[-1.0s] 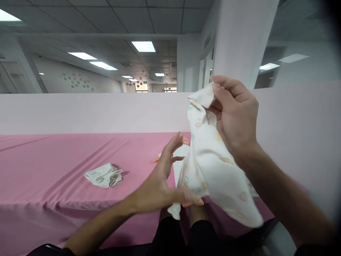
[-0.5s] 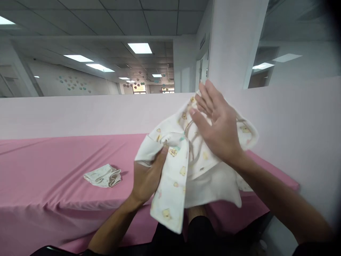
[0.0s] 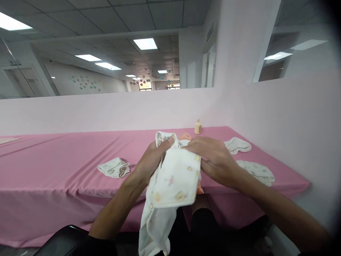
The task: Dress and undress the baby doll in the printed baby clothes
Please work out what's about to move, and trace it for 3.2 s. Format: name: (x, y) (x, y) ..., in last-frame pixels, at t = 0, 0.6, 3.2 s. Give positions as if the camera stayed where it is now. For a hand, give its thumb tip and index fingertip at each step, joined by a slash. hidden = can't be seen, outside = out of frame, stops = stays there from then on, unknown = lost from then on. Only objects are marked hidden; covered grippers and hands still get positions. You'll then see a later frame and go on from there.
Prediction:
white printed baby shirt: (170, 183) (181, 170) (155, 146)
left hand: (178, 139)/(177, 150) (166, 153)/(168, 156) (149, 139)/(148, 138)
right hand: (192, 153)/(183, 156) (211, 138)/(218, 127) (175, 129)/(175, 128)

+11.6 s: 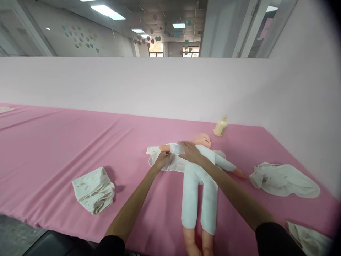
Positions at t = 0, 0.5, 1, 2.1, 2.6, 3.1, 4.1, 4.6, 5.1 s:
white printed baby shirt: (172, 163) (170, 160) (171, 160) (171, 163) (175, 166) (177, 168) (180, 163) (185, 153) hidden
left hand: (170, 156)/(172, 153) (165, 144)/(163, 146) (173, 141)/(174, 140) (177, 142)/(178, 141) (185, 145)/(184, 146) (184, 150)/(183, 149) (192, 142)/(191, 144) (218, 157)/(218, 153) (223, 165)/(226, 161)
right hand: (181, 155)/(178, 145) (174, 150)/(179, 145) (176, 150)/(181, 146) (173, 152)/(171, 151) unknown

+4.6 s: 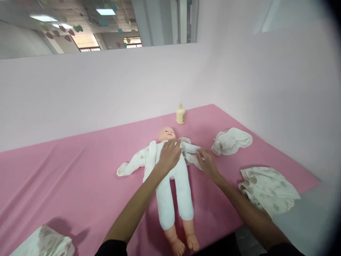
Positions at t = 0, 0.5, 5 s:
left hand: (181, 148)/(181, 143) (190, 151)/(192, 145) (203, 139)/(198, 137)

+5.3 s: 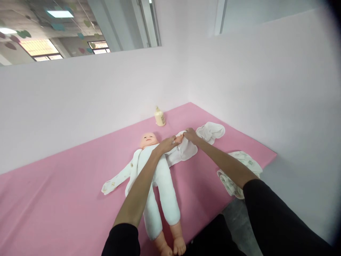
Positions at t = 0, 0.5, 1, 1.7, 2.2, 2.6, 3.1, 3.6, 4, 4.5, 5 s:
white printed baby shirt: (180, 150) (179, 152) (178, 152) (175, 157) (172, 157) (161, 160) (158, 164) (161, 164) (161, 165) (160, 164) (159, 162)
left hand: (180, 142)/(177, 141) (179, 143)/(177, 143) (177, 144)/(176, 142) (170, 147)/(172, 147) (139, 179)/(131, 173) (138, 183)/(139, 177) (144, 159)/(139, 160) (144, 152)/(140, 158) (141, 153)/(139, 157) (142, 152)/(143, 153) (133, 153)/(136, 152)
right hand: (184, 134)/(184, 135) (183, 138)/(182, 138) (180, 137)/(180, 139) (172, 144)/(169, 143) (184, 164)/(187, 162) (166, 167)/(168, 169) (161, 148)/(166, 150) (149, 146)/(150, 147) (153, 144)/(157, 146) (155, 145)/(155, 148) (152, 142)/(156, 144)

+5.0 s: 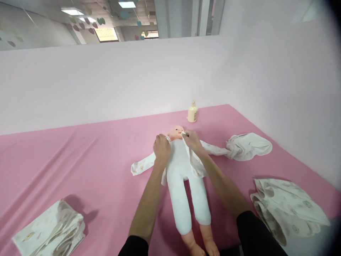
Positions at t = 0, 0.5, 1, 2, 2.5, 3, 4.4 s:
left hand: (164, 140)/(166, 140) (172, 139)/(174, 141) (176, 140)/(178, 140) (176, 140)/(178, 145) (177, 139)/(180, 142) (177, 139)/(177, 142) (175, 141)/(174, 145)
right hand: (185, 135)/(189, 138) (183, 136)/(187, 139) (180, 138)/(185, 141) (179, 137)/(181, 141) (176, 137)/(179, 140) (175, 139)/(177, 138) (180, 143)/(175, 145)

